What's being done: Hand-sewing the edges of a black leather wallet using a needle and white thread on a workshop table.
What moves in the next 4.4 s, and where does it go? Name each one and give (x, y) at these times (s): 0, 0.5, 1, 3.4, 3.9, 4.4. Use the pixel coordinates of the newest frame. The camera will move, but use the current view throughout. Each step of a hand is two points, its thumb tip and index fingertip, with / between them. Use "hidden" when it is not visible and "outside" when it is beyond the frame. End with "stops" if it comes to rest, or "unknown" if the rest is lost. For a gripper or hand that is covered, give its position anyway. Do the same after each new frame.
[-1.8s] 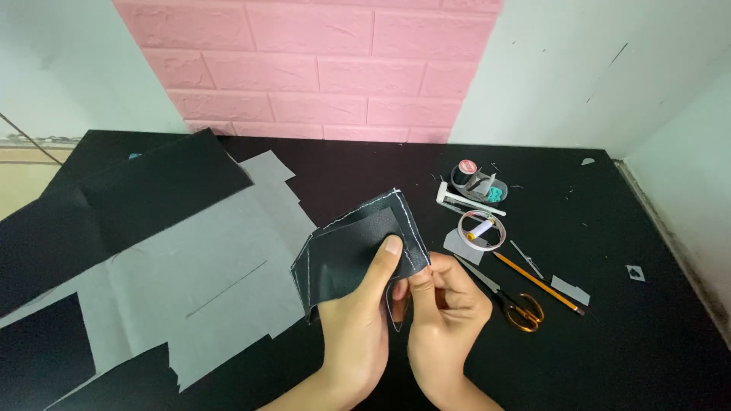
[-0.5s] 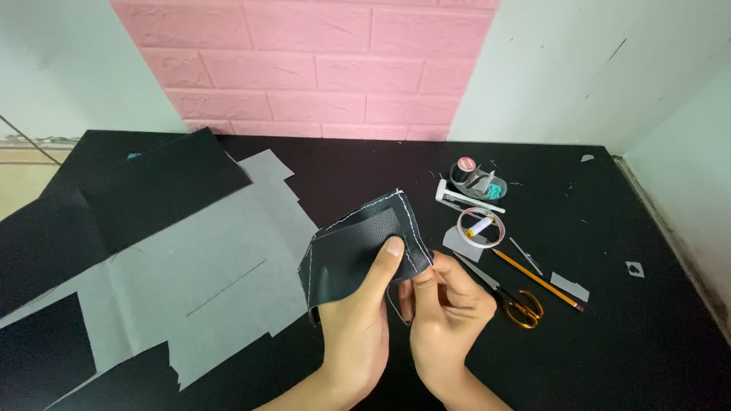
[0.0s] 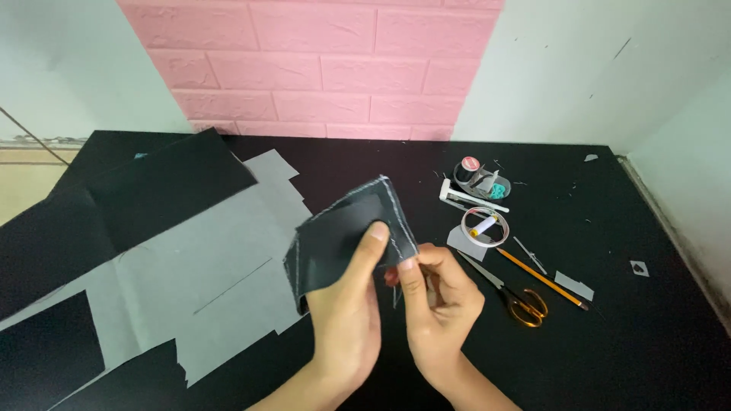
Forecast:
black leather wallet: (346, 240) (343, 235) (337, 242) (407, 236) (328, 200) (316, 229)
needle with white thread: (395, 293) (397, 281) (414, 230) hidden (487, 316) (631, 273)
left hand: (379, 232)/(369, 216) (380, 225)/(366, 216) (408, 227)/(391, 212) (407, 244)/(413, 232) (401, 205)/(387, 202) (400, 234)/(384, 220)
right hand: (403, 261)/(399, 264) (409, 250)/(404, 254) (417, 237)/(419, 234) unknown

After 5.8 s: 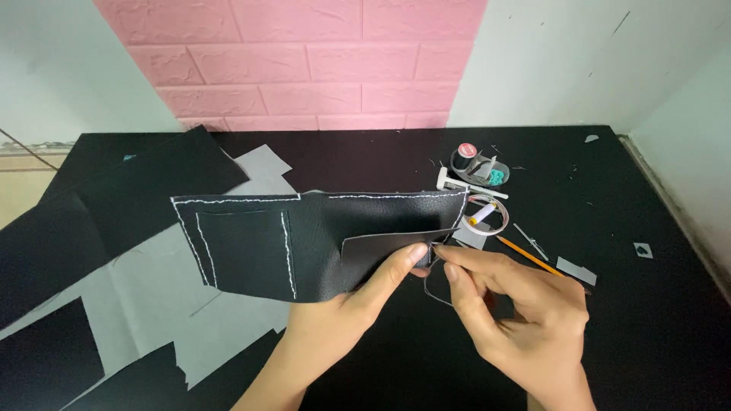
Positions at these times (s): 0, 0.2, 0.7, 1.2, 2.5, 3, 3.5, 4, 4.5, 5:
black leather wallet: (320, 245) (318, 246) (322, 251) (328, 256) (363, 225) (345, 210) (360, 204) (335, 200) (372, 236) (251, 205)
needle with white thread: (434, 249) (434, 249) (438, 252) (431, 260) (438, 251) (420, 234) (418, 215) (385, 223) (435, 248) (402, 239)
left hand: (419, 255)/(421, 250) (422, 258)/(423, 251) (410, 259)/(424, 235) (407, 256)/(416, 231) (423, 242)/(399, 248) (401, 217)/(373, 249) (386, 204)/(358, 257) (357, 199)/(370, 238) (396, 247)/(372, 202) (287, 213)/(273, 195)
right hand: (455, 266)/(443, 253) (456, 265)/(444, 252) (459, 267)/(446, 262) (450, 257)/(448, 261) (442, 237)/(446, 248) (432, 267)/(426, 195) (563, 182)/(586, 144) (393, 245)/(386, 238) (434, 252)/(431, 261) (419, 245)/(413, 252)

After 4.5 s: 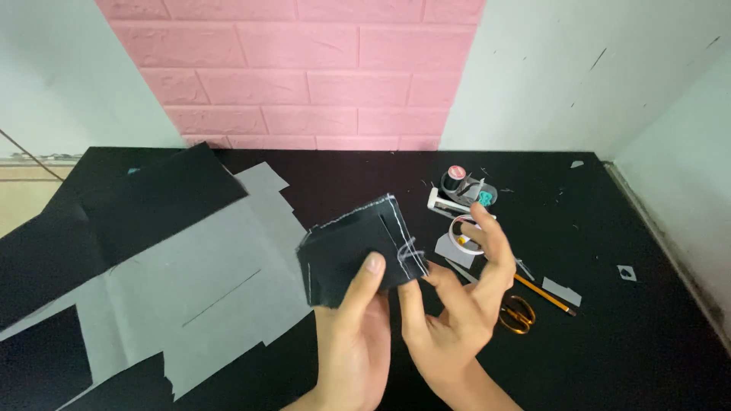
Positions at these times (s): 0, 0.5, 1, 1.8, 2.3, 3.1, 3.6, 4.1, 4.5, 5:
black leather wallet: (356, 249) (245, 216) (204, 199) (254, 198) (308, 220) (344, 232) (366, 237) (361, 245) stops
needle with white thread: (413, 260) (384, 252) (597, 167) (522, 268) (372, 248) (388, 288) (404, 293) (405, 290) (409, 290) (406, 298)
left hand: (378, 259)/(359, 217) (278, 224)/(265, 208) (229, 196)/(206, 181) (274, 187)/(271, 182) (338, 213)/(325, 193) (381, 232)/(365, 211) (399, 238)/(386, 275) (392, 246)/(380, 258) (393, 249)/(383, 239) (390, 244)/(384, 261)
right hand: (412, 264)/(410, 273) (400, 257)/(395, 264) (600, 182)/(593, 190) (544, 211)/(539, 197) (381, 261)/(374, 252) (401, 255)/(394, 256) (411, 257)/(407, 261) (413, 261)/(408, 269) (416, 263)/(408, 269) (412, 268)/(401, 266)

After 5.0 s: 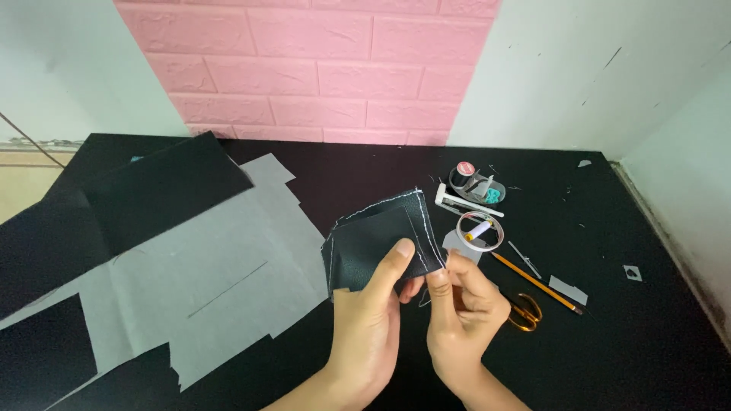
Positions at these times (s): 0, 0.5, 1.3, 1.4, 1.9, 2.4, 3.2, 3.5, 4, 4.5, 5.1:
black leather wallet: (379, 242) (385, 245) (392, 254) (395, 257) (373, 246) (380, 256) (320, 218) (371, 240) (337, 221) (332, 211) (333, 242)
needle with white thread: (424, 297) (431, 298) (432, 305) (433, 309) (423, 308) (409, 291) (390, 267) (454, 243) (658, 228) (637, 263) (432, 251)
left hand: (409, 242)/(403, 259) (415, 246)/(406, 263) (421, 261)/(414, 267) (423, 263)/(415, 276) (401, 249)/(392, 244) (412, 258)/(399, 238) (371, 210)/(333, 191) (432, 249)/(412, 219) (405, 226)/(393, 218) (399, 221)/(378, 208) (420, 249)/(414, 241)
right hand: (430, 266)/(419, 264) (430, 265)/(419, 273) (432, 276)/(423, 289) (434, 279)/(426, 290) (421, 273)/(413, 279) (437, 272)/(432, 279) (566, 222)/(541, 225) (459, 245)/(460, 237) (678, 249)/(666, 241) outside/(711, 270) (447, 268)/(442, 262)

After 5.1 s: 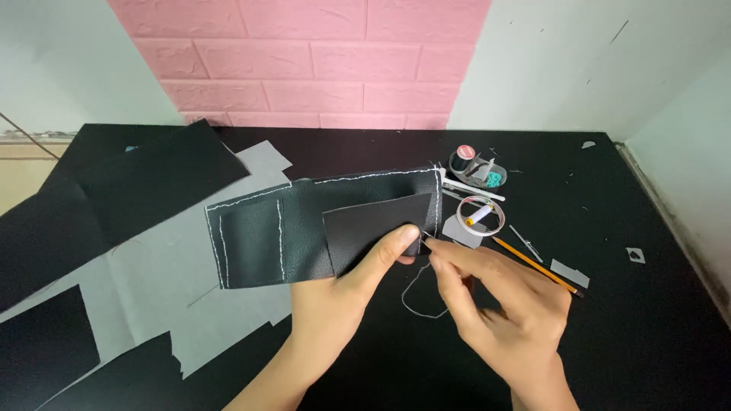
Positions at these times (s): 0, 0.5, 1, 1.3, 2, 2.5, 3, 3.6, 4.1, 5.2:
black leather wallet: (323, 228) (319, 225) (319, 226) (320, 226) (311, 255) (332, 231) (366, 219) (359, 222) (358, 220) (348, 205)
needle with white thread: (426, 236) (426, 235) (427, 237) (429, 238) (434, 250) (433, 255) (441, 253) (430, 251) (410, 260) (393, 216)
left hand: (413, 234)/(407, 225) (412, 234)/(409, 222) (415, 235)/(412, 229) (418, 235)/(414, 231) (414, 261)/(407, 221) (423, 248)/(418, 224) (432, 250)/(411, 253) (420, 239)/(406, 241) (408, 235)/(358, 248) (373, 199)/(375, 218)
right hand: (441, 253)/(436, 247) (439, 252)/(437, 243) (440, 255)/(436, 242) (442, 253)/(436, 243) (446, 262)/(437, 254) (447, 258)/(439, 250) (450, 236)/(451, 244) (436, 243)/(435, 245) (422, 246)/(416, 257) (419, 234)/(416, 232)

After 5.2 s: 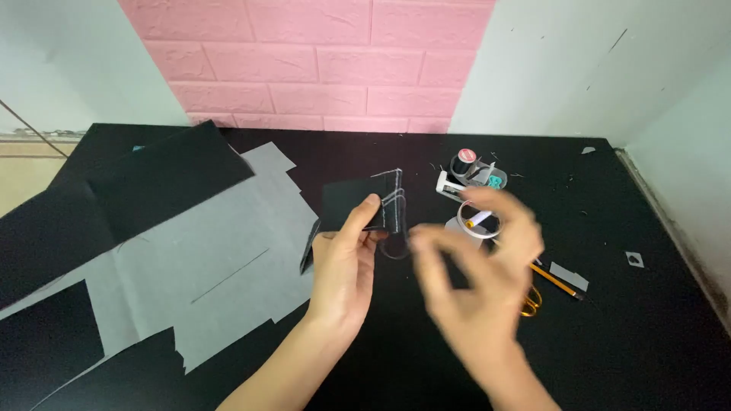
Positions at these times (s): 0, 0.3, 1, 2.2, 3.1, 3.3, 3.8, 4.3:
black leather wallet: (352, 205) (353, 208) (264, 171) (261, 166) (370, 221) (372, 222) (382, 227) (386, 230)
needle with white thread: (395, 217) (393, 226) (408, 217) (530, 245) (404, 284) (405, 285) (409, 285) (413, 286)
left hand: (376, 200)/(377, 218) (368, 204)/(379, 209) (278, 175)/(276, 169) (270, 164)/(275, 166) (396, 221)/(388, 199) (399, 226)/(387, 206) (413, 232)/(404, 225) (410, 231)/(401, 223)
right hand: (420, 234)/(418, 232) (403, 230)/(393, 233) (414, 234)/(412, 239) (559, 194)/(554, 191) (421, 241)/(423, 239) (423, 243)/(415, 240) (433, 247)/(423, 250) (433, 245)/(425, 256)

